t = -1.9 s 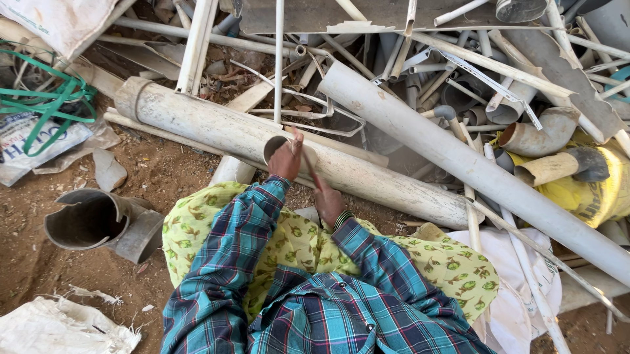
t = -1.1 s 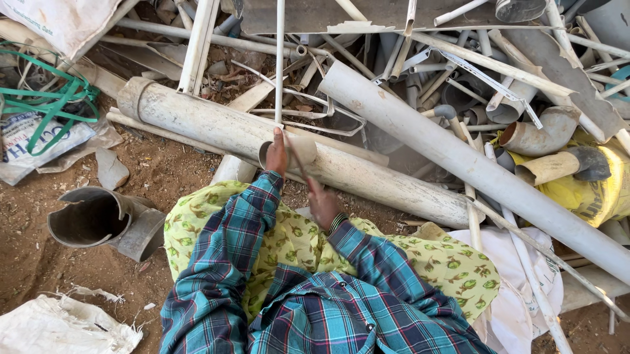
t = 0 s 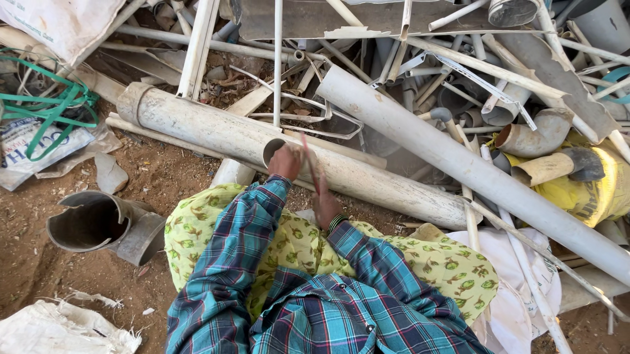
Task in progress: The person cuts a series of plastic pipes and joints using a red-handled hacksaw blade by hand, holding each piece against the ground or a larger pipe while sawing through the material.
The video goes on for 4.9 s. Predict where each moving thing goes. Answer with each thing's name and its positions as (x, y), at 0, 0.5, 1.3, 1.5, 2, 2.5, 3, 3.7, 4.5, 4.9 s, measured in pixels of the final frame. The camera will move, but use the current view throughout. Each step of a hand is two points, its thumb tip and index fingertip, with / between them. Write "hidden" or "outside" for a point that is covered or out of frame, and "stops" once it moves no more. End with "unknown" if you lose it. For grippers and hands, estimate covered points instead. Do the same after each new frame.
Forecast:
red hacksaw blade tool: (312, 168) (302, 173) (309, 175) (319, 165) (306, 162) (302, 159) (310, 161) (297, 168) (304, 172) (313, 169)
left hand: (297, 150)/(293, 163) (279, 137)/(287, 158) (287, 132)/(294, 153) (294, 132)/(292, 142) (301, 134)/(298, 157) (301, 136)/(299, 160) (296, 132)/(293, 135) (272, 125)/(288, 139) (267, 133)/(282, 150) (262, 134)/(278, 153)
right hand: (315, 190)/(327, 168) (314, 188)/(311, 162) (317, 187)/(315, 170) (319, 187)/(324, 166) (314, 184)/(317, 164) (313, 184)/(317, 161) (315, 188)/(318, 161) (308, 186)/(307, 162) (315, 195)/(313, 171) (321, 195)/(321, 171)

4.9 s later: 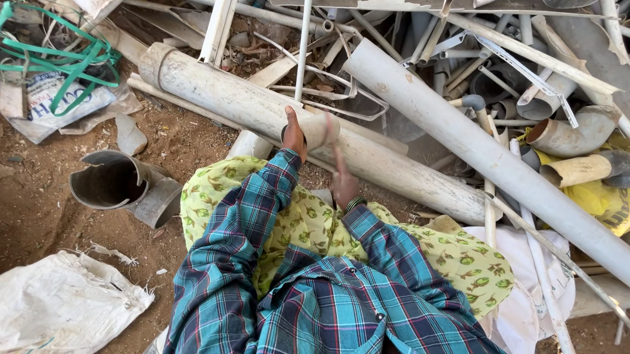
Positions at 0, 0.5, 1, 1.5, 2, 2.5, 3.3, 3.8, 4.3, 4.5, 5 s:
red hacksaw blade tool: (335, 149) (340, 151) (338, 144) (323, 148) (324, 153) (343, 146) (342, 149) (315, 157) (337, 146) (324, 153) (323, 147)
left hand: (286, 110)/(300, 131) (315, 132)/(316, 133) (319, 118)/(316, 119) (308, 107)/(312, 127) (304, 111)/(314, 133) (293, 110)/(308, 134) (294, 112)/(300, 136) (292, 110)/(302, 134) (284, 107)/(299, 127) (279, 111)/(298, 122) (292, 101)/(307, 120)
right hand: (340, 176)/(343, 151) (338, 172)/(341, 146) (337, 170)/(342, 148) (332, 169)/(337, 144) (331, 170)/(333, 144) (342, 176)/(345, 151) (342, 177)/(346, 151) (328, 179)/(327, 153) (337, 176)/(342, 149) (329, 174)/(329, 147) (330, 168)/(331, 143)

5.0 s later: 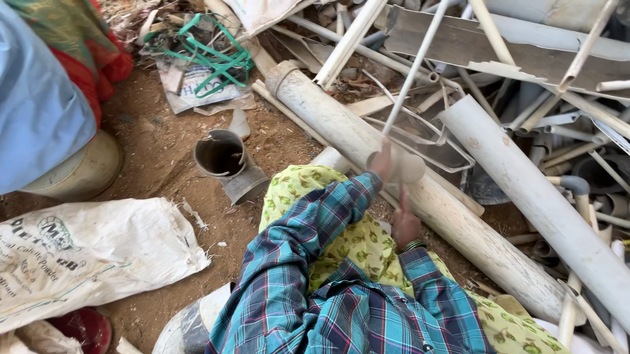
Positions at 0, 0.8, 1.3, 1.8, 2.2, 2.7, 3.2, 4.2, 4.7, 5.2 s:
red hacksaw blade tool: (403, 188) (404, 187) (419, 189) (407, 184) (396, 185) (391, 184) (408, 181) (418, 187) (397, 191) (423, 192)
left hand: (384, 139)/(391, 160) (407, 155)/(401, 150) (412, 152)/(410, 168) (400, 146)/(401, 160) (392, 142)/(396, 161) (379, 139)/(391, 153) (396, 154)/(398, 163) (399, 164)/(397, 164) (385, 149)/(382, 172) (389, 150)/(380, 172)
right hand: (404, 209)/(411, 186) (404, 211)/(416, 188) (410, 213)/(424, 193) (403, 210)/(416, 188) (397, 209)/(407, 185) (390, 209)/(399, 187) (407, 208)/(417, 190) (408, 209)/(418, 190) (406, 215)/(415, 196) (413, 217)/(422, 199)

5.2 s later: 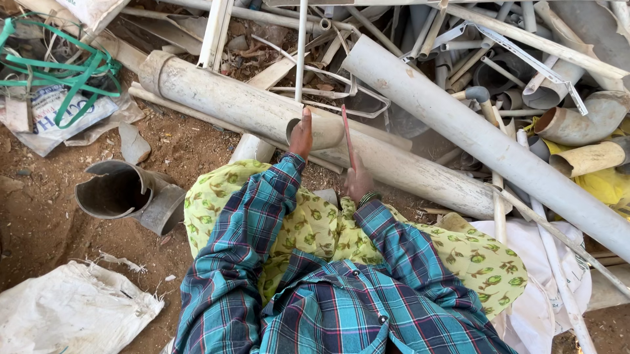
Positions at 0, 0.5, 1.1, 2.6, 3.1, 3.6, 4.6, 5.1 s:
red hacksaw blade tool: (348, 143) (331, 144) (330, 144) (326, 157) (344, 141) (339, 154) (346, 140) (332, 144)
left hand: (304, 110)/(304, 135) (307, 117)/(303, 117) (314, 126)/(313, 127) (310, 114)/(320, 133) (300, 112)/(307, 132) (296, 113)/(300, 139) (301, 112)/(309, 136) (298, 112)/(310, 134)
right hand: (347, 170)/(349, 149) (339, 170)/(342, 149) (336, 167)/(341, 144) (332, 172)/(335, 150) (343, 168)/(349, 148) (340, 173)/(341, 152) (343, 168)/(350, 152) (337, 170)/(340, 153)

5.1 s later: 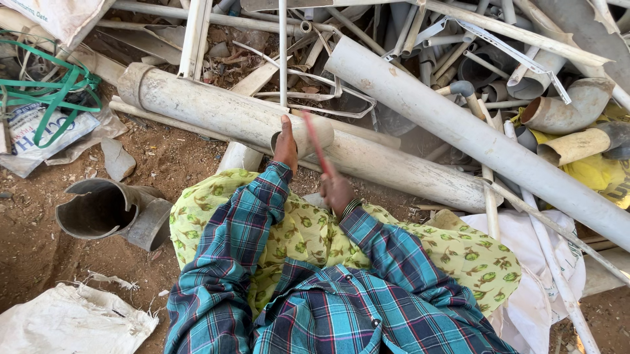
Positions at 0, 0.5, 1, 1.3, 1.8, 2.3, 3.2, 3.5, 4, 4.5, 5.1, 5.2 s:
short grey PVC pipe piece: (303, 138) (301, 134) (296, 135) (297, 138) (297, 139) (296, 137) (293, 141) (292, 141) (300, 140) (326, 117) (305, 103) (290, 101)
red hacksaw blade tool: (318, 148) (319, 145) (330, 145) (320, 149) (324, 151) (308, 156) (326, 150) (323, 148) (339, 153) (380, 127) (341, 107) (325, 108)
left hand: (282, 117)/(296, 139) (288, 124)/(296, 135) (287, 119)/(294, 142) (286, 121)/(298, 138) (291, 120)/(295, 137) (283, 119)/(292, 131) (282, 121)/(292, 138) (281, 118)/(291, 138) (291, 126)/(295, 138) (278, 107)/(292, 110) (269, 107)/(279, 100) (252, 99)/(274, 87)
right hand: (325, 173)/(327, 156) (328, 170)/(330, 153) (330, 170)/(337, 170) (328, 175)/(330, 159) (328, 171)/(330, 153) (317, 171)/(317, 152) (324, 171)/(327, 156) (327, 174)/(331, 157) (338, 170)/(344, 154) (376, 133)/(375, 121) (328, 118)/(329, 99) (322, 124)/(322, 104)

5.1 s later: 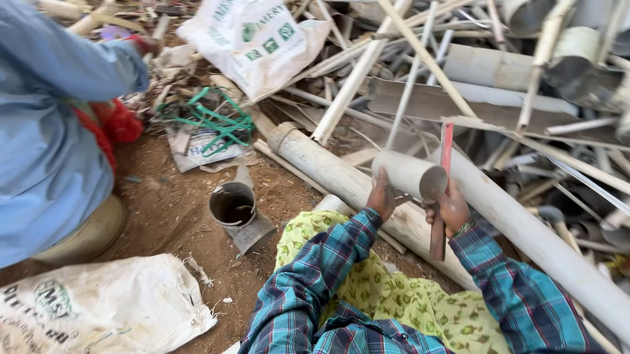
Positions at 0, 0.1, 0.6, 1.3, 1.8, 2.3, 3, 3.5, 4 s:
short grey PVC pipe piece: (408, 175) (398, 170) (354, 144) (366, 143) (362, 147) (358, 146) (360, 155) (358, 155) (366, 159)
red hacksaw blade tool: (443, 184) (429, 181) (412, 190) (410, 196) (408, 202) (404, 203) (401, 210) (396, 208) (400, 201)
left hand: (380, 170)/(386, 168) (371, 161)/(386, 157) (345, 138)/(331, 143) (360, 140)/(344, 136) (365, 144)/(342, 141) (357, 149)/(350, 147) (356, 152)/(341, 149) (354, 153)/(347, 151) (355, 158)/(359, 153)
right hand: (430, 189)/(433, 176) (424, 192)/(426, 178) (430, 208)/(421, 185) (419, 214)/(413, 194) (417, 214)/(412, 200) (411, 214)/(400, 195) (413, 206)/(415, 218) (406, 214)/(414, 223) (409, 215)/(407, 207)

